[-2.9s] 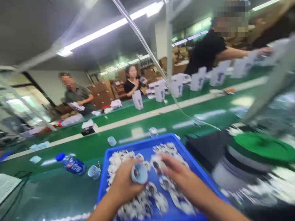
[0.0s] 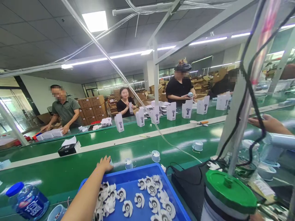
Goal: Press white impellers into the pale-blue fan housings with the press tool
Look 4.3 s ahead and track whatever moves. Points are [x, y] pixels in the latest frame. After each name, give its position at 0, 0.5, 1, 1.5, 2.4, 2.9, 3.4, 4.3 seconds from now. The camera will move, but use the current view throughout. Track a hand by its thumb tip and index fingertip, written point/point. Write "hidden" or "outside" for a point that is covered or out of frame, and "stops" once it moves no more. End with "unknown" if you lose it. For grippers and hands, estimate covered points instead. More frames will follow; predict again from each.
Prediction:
white press tool with green cap: [226, 203] [225, 184] [223, 158] [166, 178] [168, 187] [234, 191] [227, 189] [227, 189]
pale-blue fan housing: [110, 163] [111, 168] outside outside outside [83, 200] [93, 210] [103, 200]
left hand: [115, 163]/[112, 156] [110, 175]/[111, 162] outside/[124, 201] outside outside [95, 203]/[91, 186] [100, 213]/[98, 201] [100, 215]/[100, 187]

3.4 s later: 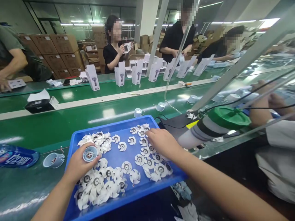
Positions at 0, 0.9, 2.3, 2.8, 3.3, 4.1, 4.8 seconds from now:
white press tool with green cap: [213, 126] [213, 126] [213, 126] hidden hidden [220, 115] [204, 115]
pale-blue fan housing: [90, 153] [100, 145] [118, 144] [97, 122] stops
pale-blue fan housing: [53, 161] [53, 161] [53, 161] [52, 162] [51, 163] [145, 168] [141, 169]
white impeller: hidden [140, 133] [119, 142] [100, 120] stops
left hand: [99, 155]/[94, 148] [100, 156]/[95, 138] [126, 145]/[119, 129] unknown
right hand: [151, 138]/[148, 140] [141, 136]/[137, 134] unknown

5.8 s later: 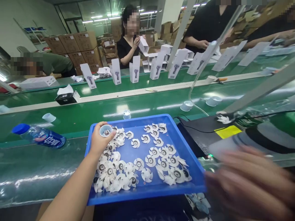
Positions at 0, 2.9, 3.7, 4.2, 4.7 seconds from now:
white press tool with green cap: [263, 140] hidden hidden [227, 118] [226, 126]
pale-blue fan housing: [106, 131] [121, 113] stops
pale-blue fan housing: [49, 118] [60, 116] [136, 156] [168, 175] [162, 178]
left hand: [115, 132]/[106, 124] [70, 110]/[66, 117] [138, 171]/[137, 146] [175, 178]/[172, 169] [171, 180]/[162, 176]

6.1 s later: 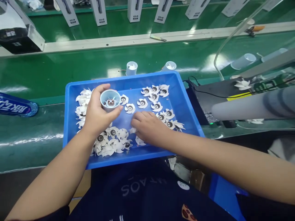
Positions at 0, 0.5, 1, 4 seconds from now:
pale-blue fan housing: [110, 99] [114, 100] [131, 122] [70, 51]
left hand: [121, 108]/[109, 86] [124, 109]/[114, 89] [136, 130]/[136, 109] unknown
right hand: [136, 129]/[134, 126] [142, 127]/[141, 130] [163, 121]/[148, 119] [210, 170]/[202, 172]

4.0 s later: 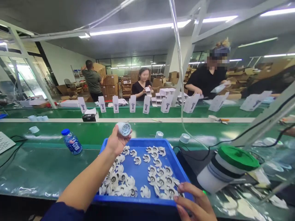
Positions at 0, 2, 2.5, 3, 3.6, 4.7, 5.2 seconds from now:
pale-blue fan housing: [124, 130] [81, 169] [86, 149] [113, 147] [129, 154] [83, 162] [76, 158]
white impeller: hidden [84, 165] hidden hidden hidden [74, 163] hidden
left hand: [119, 122]/[126, 126] [84, 169]/[79, 162] [85, 150]/[86, 143] [106, 143]/[117, 136] [122, 149]/[130, 144] [89, 167]/[83, 155] [79, 160]/[72, 153]

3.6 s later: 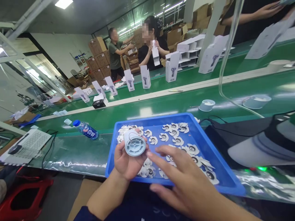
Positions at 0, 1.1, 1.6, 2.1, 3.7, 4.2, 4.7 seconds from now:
pale-blue fan housing: [135, 144] [99, 149] [92, 147] [90, 157] hidden [141, 114] [141, 114]
white impeller: hidden [86, 154] hidden hidden hidden [142, 113] [142, 113]
left hand: [125, 140]/[137, 130] [105, 153]/[98, 143] [94, 148]/[89, 142] [82, 163]/[94, 146] unknown

